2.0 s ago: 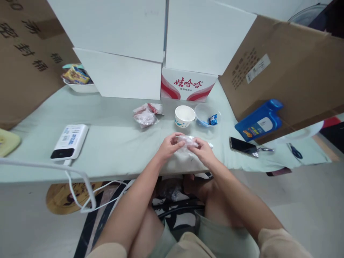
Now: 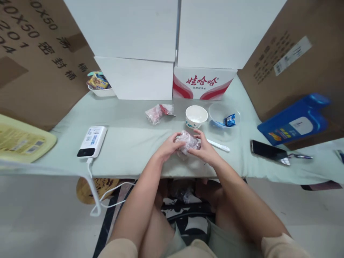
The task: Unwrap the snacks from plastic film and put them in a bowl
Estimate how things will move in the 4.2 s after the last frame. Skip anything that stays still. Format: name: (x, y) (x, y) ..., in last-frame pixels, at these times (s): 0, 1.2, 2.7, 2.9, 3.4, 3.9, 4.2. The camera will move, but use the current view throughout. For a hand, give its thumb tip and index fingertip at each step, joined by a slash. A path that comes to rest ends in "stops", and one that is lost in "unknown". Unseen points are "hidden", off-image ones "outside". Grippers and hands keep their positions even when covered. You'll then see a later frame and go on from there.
clear plastic film sheet: (188, 142) (182, 131) (195, 145) (197, 144) (202, 145) (195, 139) (187, 141)
brown snack packet: (188, 142) (181, 132) (195, 145) (195, 145) (197, 145) (194, 145) (193, 144)
white utility knife: (218, 145) (194, 135) (209, 139) (215, 142) stops
left hand: (187, 143)/(185, 135) (189, 140)/(176, 126) (187, 137)/(185, 138) (197, 149)/(193, 141) (193, 143)/(188, 141) (178, 132)/(174, 132) (177, 132)/(172, 131)
right hand: (187, 149)/(192, 131) (198, 142)/(193, 143) (212, 148)/(210, 134) (211, 142)/(205, 139) (216, 137)/(215, 134) (211, 144)/(210, 137) (198, 160)/(193, 161)

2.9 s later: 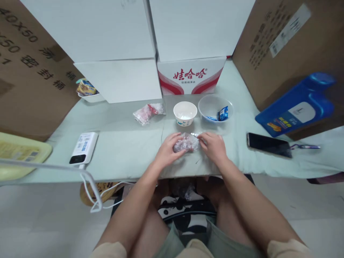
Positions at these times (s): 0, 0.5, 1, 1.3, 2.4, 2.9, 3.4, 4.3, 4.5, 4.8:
clear plastic film sheet: (185, 143) (190, 143) (183, 138) (176, 141) (180, 145) (176, 142) (173, 146) (178, 169) (178, 166) (183, 160)
brown snack packet: (184, 144) (185, 144) (182, 144) (181, 143) (213, 101) (208, 104) stops
left hand: (184, 148)/(180, 140) (180, 142)/(175, 140) (165, 132)/(161, 132) (164, 132)/(159, 131) (161, 135)/(158, 126) (158, 135)/(154, 126) (158, 149)/(155, 136) (169, 161)/(167, 150) (171, 145)/(168, 140) (169, 159)/(165, 147)
right hand: (201, 139)/(196, 136) (205, 134)/(205, 130) (199, 142)/(198, 135) (187, 159)/(183, 160) (215, 97)/(213, 99) (208, 102)/(208, 102) (189, 177)/(182, 167) (203, 186)/(202, 191) (203, 185)/(203, 189) (207, 170)/(208, 175)

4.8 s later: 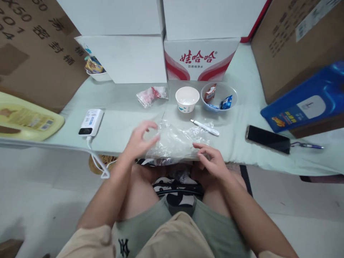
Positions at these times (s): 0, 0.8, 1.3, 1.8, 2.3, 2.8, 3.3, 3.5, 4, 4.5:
clear plastic film sheet: (176, 142) (182, 141) (180, 140) (182, 141) (183, 141) (184, 140) (179, 139) (176, 141) (182, 176) (179, 151)
left hand: (163, 139)/(161, 129) (153, 160)/(155, 159) (153, 135)/(151, 140) (158, 138)/(157, 136) (159, 138)/(156, 130) (163, 134)/(164, 126) (161, 134)/(163, 132) (161, 134)/(163, 132) (151, 127)/(157, 123) (169, 141)/(178, 133)
right hand: (198, 153)/(198, 158) (212, 159)/(210, 160) (209, 151)/(212, 144) (210, 144)/(213, 138) (213, 144)/(215, 137) (209, 148)/(206, 144) (192, 157)/(196, 141) (181, 161)/(178, 144) (200, 165)/(190, 161) (189, 139)/(187, 135)

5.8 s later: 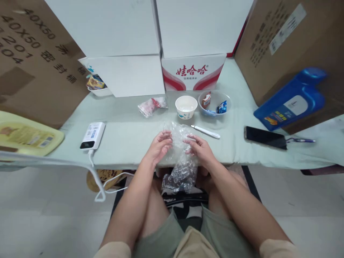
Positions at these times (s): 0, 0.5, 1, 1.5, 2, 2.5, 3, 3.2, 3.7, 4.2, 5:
clear plastic film sheet: (180, 158) (179, 143) (177, 147) (184, 156) (180, 150) (181, 156) (183, 155) (181, 155) (185, 145) (187, 145) (190, 136)
left hand: (174, 140)/(170, 133) (173, 135)/(171, 135) (177, 144)/(171, 138) (181, 142)/(178, 142) (177, 135)/(177, 140) (175, 135)/(178, 139) (172, 147)/(171, 140) (172, 143)/(173, 138) (178, 132)/(176, 133) (169, 131)/(171, 131) (182, 141)/(179, 129)
right hand: (187, 141)/(186, 137) (187, 140)/(187, 137) (188, 140)/(187, 137) (191, 140)/(192, 133) (190, 138)/(193, 138) (188, 142)/(187, 139) (192, 140)/(190, 126) (190, 141)/(189, 132) (196, 136)/(199, 130) (199, 136)/(205, 126) (200, 135)/(201, 125)

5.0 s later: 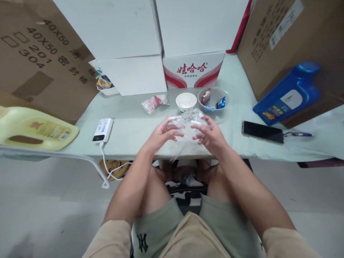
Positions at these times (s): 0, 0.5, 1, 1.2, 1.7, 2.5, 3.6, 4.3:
clear plastic film sheet: (187, 130) (178, 148) (179, 142) (179, 141) (182, 138) (180, 133) (183, 130) (160, 121)
left hand: (178, 134)/(177, 124) (178, 132)/(177, 131) (172, 132)/(169, 130) (172, 131)/(173, 126) (178, 135)/(171, 121) (179, 132)/(176, 128) (175, 133)/(173, 126) (163, 119)/(160, 119)
right hand: (194, 129)/(197, 121) (186, 147)/(186, 132) (191, 136)/(190, 134) (191, 139)/(188, 135) (188, 135)/(192, 123) (186, 133)/(188, 133) (190, 132)/(197, 123) (188, 128)/(185, 130)

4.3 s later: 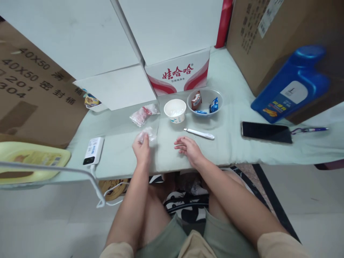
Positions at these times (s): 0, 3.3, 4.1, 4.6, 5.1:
clear plastic film sheet: (147, 136) (174, 111) stops
white utility knife: (200, 133) (200, 133) (195, 133) (177, 150) (183, 141)
pink snack wrapped in film: (139, 116) (172, 147) (170, 139) (171, 142) (175, 138)
left hand: (151, 132)/(149, 132) (165, 147)/(158, 130) (163, 139)/(161, 134) (166, 141)/(165, 137) (178, 150)/(177, 138)
right hand: (179, 139)/(177, 141) (176, 139)/(178, 132) (202, 138)/(201, 133) (172, 155)/(173, 150) (177, 143)/(183, 147)

